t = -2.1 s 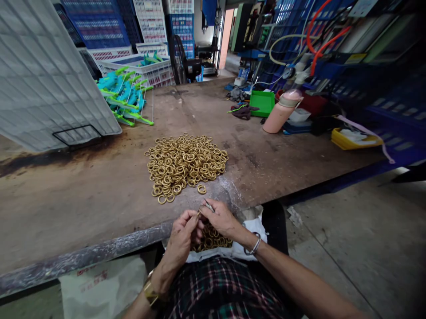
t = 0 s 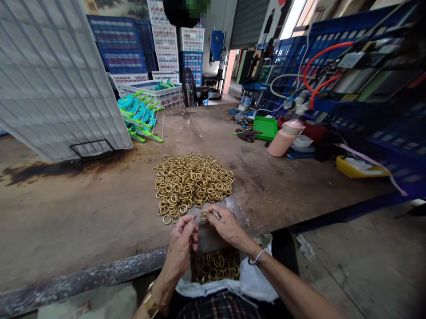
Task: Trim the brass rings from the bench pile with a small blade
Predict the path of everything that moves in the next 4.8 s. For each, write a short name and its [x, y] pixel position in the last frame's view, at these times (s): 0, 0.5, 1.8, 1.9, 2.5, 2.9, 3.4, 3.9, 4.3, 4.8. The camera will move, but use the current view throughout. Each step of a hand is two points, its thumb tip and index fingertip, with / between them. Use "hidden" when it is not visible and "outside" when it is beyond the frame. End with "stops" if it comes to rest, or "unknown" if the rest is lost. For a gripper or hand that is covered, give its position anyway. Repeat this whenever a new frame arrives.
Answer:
small trimming blade: [216, 214] [213, 214] [211, 214] [211, 214] [202, 227] [202, 229] [212, 214] [210, 223] stops
brass ring: [206, 214] [201, 221] [199, 221] [199, 221] [198, 222] [197, 223] [196, 225] [196, 229] [193, 232] [193, 234]
left hand: [195, 220]/[194, 218] [201, 221]/[200, 225] unknown
right hand: [207, 212]/[205, 218] [204, 214]/[205, 220] [202, 216]/[201, 222] [203, 217]/[200, 222] [208, 229]/[201, 227] [208, 232]/[203, 229] [205, 215]/[204, 223] [201, 222]/[198, 226] [198, 223]/[193, 222] [197, 226]/[194, 226]

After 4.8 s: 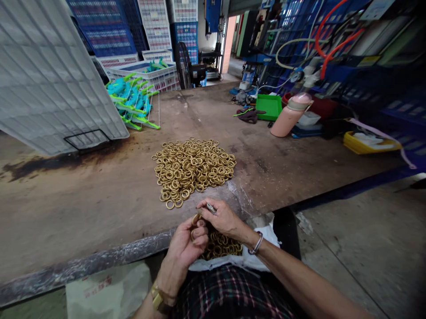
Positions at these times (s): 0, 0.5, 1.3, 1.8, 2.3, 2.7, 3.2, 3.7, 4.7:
small trimming blade: [211, 208] [212, 203] [204, 215] [205, 218] [200, 190] [210, 194] [207, 201] [203, 208] [199, 191]
brass ring: [197, 217] [198, 217] [196, 218] [198, 217] [197, 228] [190, 225] hidden hidden hidden
brass ring: hidden hidden hidden hidden hidden [200, 195] [195, 207] [196, 207] [185, 227]
left hand: [200, 217]/[196, 220] [200, 219]/[195, 222] [198, 218]/[194, 222] [199, 218]/[196, 226] [199, 220]/[202, 219] [192, 208]/[190, 216] [193, 206]/[194, 211] [195, 207]/[196, 215] [188, 211]/[189, 212]
right hand: [200, 209]/[197, 210] [204, 204]/[201, 211] [209, 216]/[203, 215] [210, 215]/[204, 215] [204, 192]/[202, 187] [204, 193]/[201, 194] [196, 201]/[198, 206] [203, 210]/[200, 212] [203, 193]/[201, 189]

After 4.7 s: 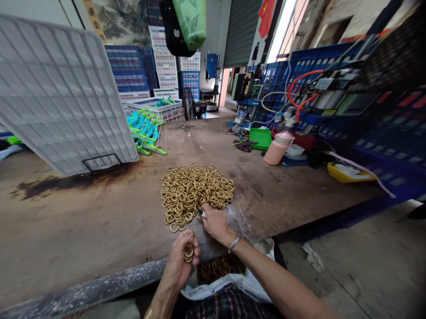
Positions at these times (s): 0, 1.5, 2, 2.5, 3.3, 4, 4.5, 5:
small trimming blade: [202, 214] [211, 215] [211, 216] [211, 218] [208, 219] [202, 228] [210, 214] [206, 219]
brass ring: hidden [205, 221] [203, 221] [200, 221] [200, 225] [198, 227] [197, 225] hidden
brass ring: hidden hidden hidden hidden hidden hidden [208, 221] [193, 223]
handful of brass rings: [188, 255] hidden hidden hidden hidden hidden hidden [187, 242]
left hand: [192, 233]/[193, 234] [199, 219]/[197, 220] [202, 218]/[200, 225] [200, 221]/[201, 224] [201, 225]/[200, 231] [200, 225]/[198, 234] [196, 225]/[196, 232] [190, 223]/[190, 229]

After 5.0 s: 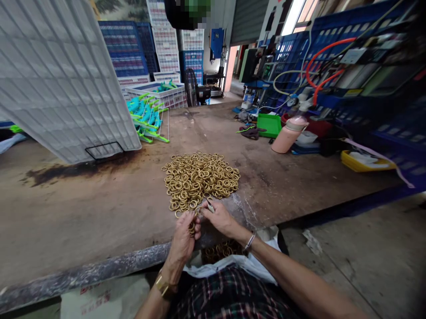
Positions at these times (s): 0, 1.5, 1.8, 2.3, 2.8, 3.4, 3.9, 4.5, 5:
small trimming blade: [210, 206] [205, 215] [203, 217] [223, 199] [209, 201] [214, 210] [212, 208] [212, 209] [205, 219]
brass ring: [198, 211] [199, 215] [199, 215] [192, 219] hidden hidden hidden hidden hidden
left hand: [195, 211]/[194, 216] [198, 214]/[197, 220] [199, 215]/[198, 220] [193, 214]/[193, 220] [190, 215]/[191, 215] [199, 212]/[199, 210] [201, 216]/[202, 219] [202, 218]/[202, 223] [199, 217]/[200, 224]
right hand: [200, 210]/[201, 214] [208, 217]/[201, 218] [208, 218]/[203, 218] [222, 201]/[219, 201] [211, 205]/[210, 199] [207, 209]/[205, 214] [204, 209]/[206, 218] [203, 212]/[204, 218] [210, 223]/[205, 224]

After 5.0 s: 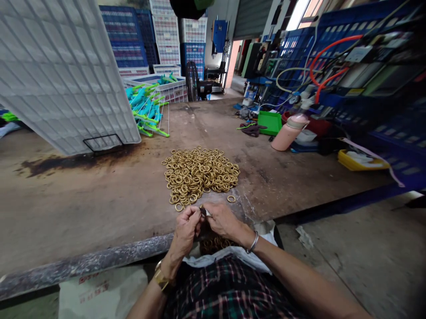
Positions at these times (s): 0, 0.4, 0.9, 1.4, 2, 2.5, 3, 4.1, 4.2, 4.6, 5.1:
small trimming blade: [205, 213] [204, 213] [228, 200] [232, 197] [213, 210] [215, 206] [208, 217] [244, 264] [244, 264] [236, 218] [217, 194]
brass ring: [231, 198] [231, 198] [230, 200] [229, 201] [204, 215] [204, 215] [204, 216] hidden hidden hidden hidden
handful of brass rings: hidden hidden [202, 232] [200, 230] hidden hidden hidden [217, 264] [222, 260] hidden hidden
left hand: [200, 210]/[201, 217] [200, 211]/[200, 219] [206, 216]/[205, 225] [206, 218]/[204, 216] [203, 213]/[202, 215] [203, 215]/[203, 218] [203, 215]/[203, 221] [226, 252]/[223, 248] [233, 249]/[229, 245] [232, 251]/[235, 248] [191, 212]/[191, 211]
right hand: [210, 216]/[205, 217] [211, 216]/[205, 215] [230, 203]/[225, 201] [233, 200]/[229, 196] [206, 211]/[205, 211] [207, 205]/[207, 212] [212, 220]/[206, 217] [237, 260]/[239, 270] [237, 262]/[241, 273] [234, 217]/[227, 213] [222, 197]/[215, 187]

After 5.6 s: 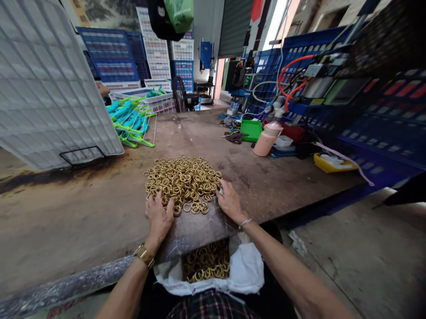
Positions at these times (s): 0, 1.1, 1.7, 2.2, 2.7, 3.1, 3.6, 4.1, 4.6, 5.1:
small trimming blade: [220, 191] [213, 214] [212, 215] [208, 224] [209, 231] [199, 239] [198, 240] [213, 209] [211, 205] [212, 212]
brass ring: hidden hidden [197, 223] [195, 234] [195, 234] [194, 236] [194, 238] [198, 244] [192, 249] hidden
left hand: [171, 201]/[161, 192] [180, 205]/[177, 198] [192, 230]/[196, 219] [198, 237]/[200, 237] [193, 235]/[195, 243] [192, 236]/[195, 242] [194, 238]/[194, 249] [198, 239]/[196, 243] [193, 231]/[193, 241] [197, 229]/[201, 222]
right hand: [219, 192]/[216, 181] [216, 218]/[211, 211] [199, 219]/[200, 217] [195, 226]/[197, 235] [200, 230]/[197, 235] [205, 242]/[197, 241] [203, 241]/[198, 239] [212, 209]/[211, 207] [211, 205]/[209, 204] [203, 221]/[201, 219]

